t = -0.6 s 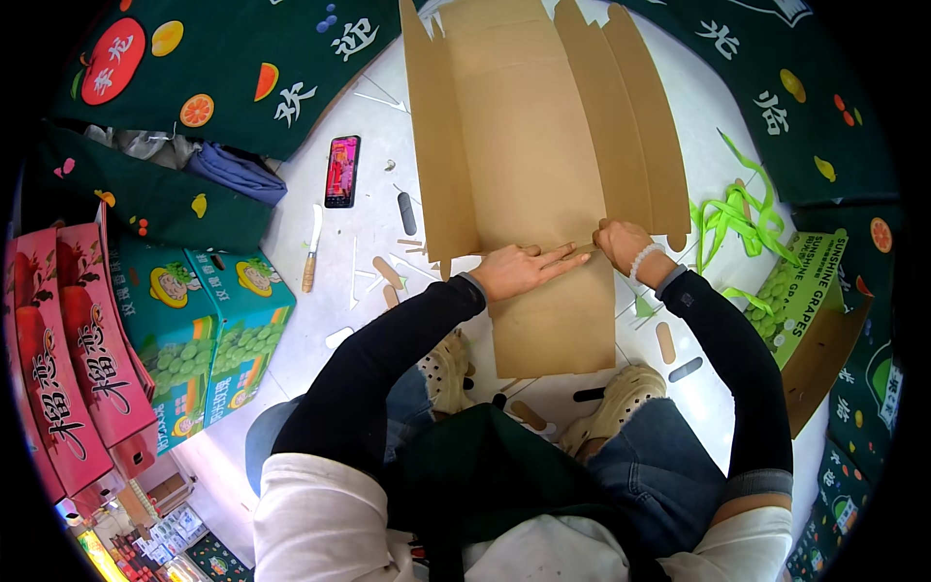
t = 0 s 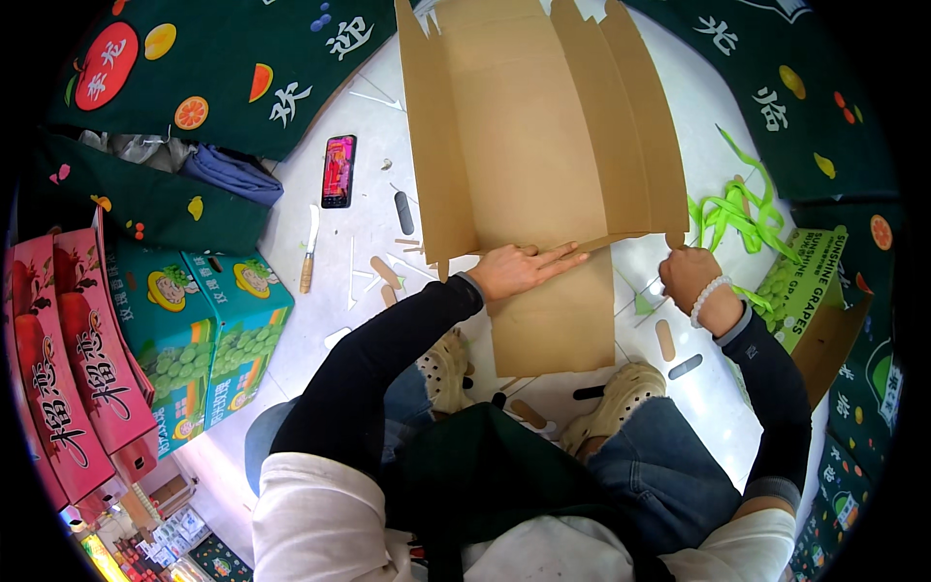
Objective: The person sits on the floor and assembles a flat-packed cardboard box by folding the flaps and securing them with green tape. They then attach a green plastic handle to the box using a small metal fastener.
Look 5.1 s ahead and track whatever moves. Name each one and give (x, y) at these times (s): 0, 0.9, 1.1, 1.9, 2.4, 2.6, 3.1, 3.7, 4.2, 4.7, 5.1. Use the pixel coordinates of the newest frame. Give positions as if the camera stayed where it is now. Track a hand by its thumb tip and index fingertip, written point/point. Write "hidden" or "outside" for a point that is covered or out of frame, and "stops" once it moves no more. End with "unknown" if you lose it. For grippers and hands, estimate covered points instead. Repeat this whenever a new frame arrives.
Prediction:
brown and green cardboard box: (527, 151) (534, 147) (540, 140) (544, 133) (546, 133) (543, 133) stops
left hand: (534, 271)/(581, 253) (504, 242)/(493, 237) (515, 239)/(502, 237) (522, 239)/(535, 225) (533, 248)/(549, 223) (531, 247)/(541, 227) (523, 241)/(528, 235) (529, 262)/(531, 256) (514, 290)/(483, 295) (508, 245)/(503, 268) (498, 234)/(495, 239)
right hand: (663, 278)/(662, 274) (611, 238)/(614, 232) (599, 226)/(607, 223) (590, 216)/(597, 217) (589, 218)/(597, 218) (592, 221)/(594, 219) (580, 234)/(580, 231) (583, 249)/(573, 232) (580, 249)/(568, 238) (579, 250)/(569, 240) (571, 260)/(562, 228)

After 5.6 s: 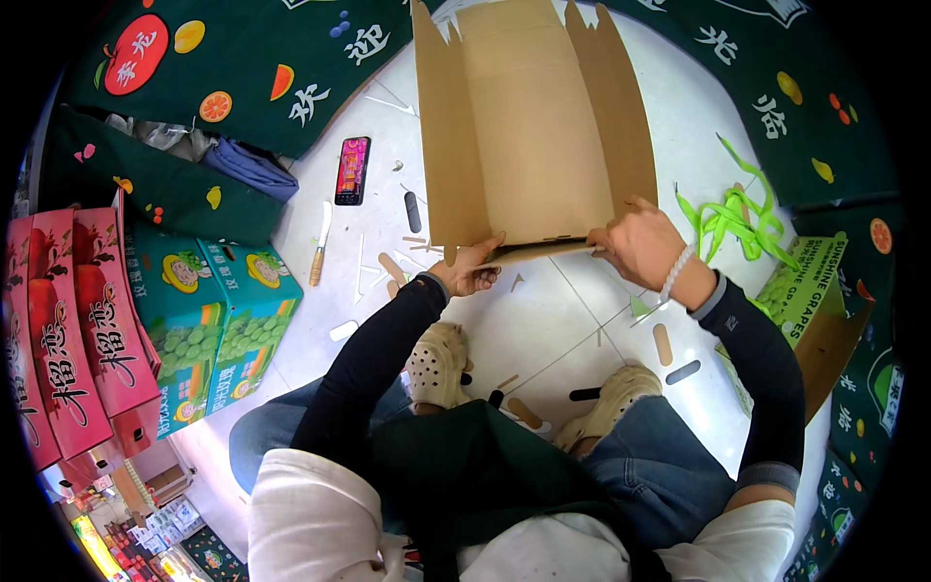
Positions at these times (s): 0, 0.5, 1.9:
brown and green cardboard box: (537, 141) (541, 133) (549, 91)
left hand: (502, 235)/(508, 252) (493, 283)/(496, 268) (521, 183)/(523, 175)
right hand: (605, 251)/(598, 239) (607, 204)/(603, 194) (592, 190)/(582, 167)

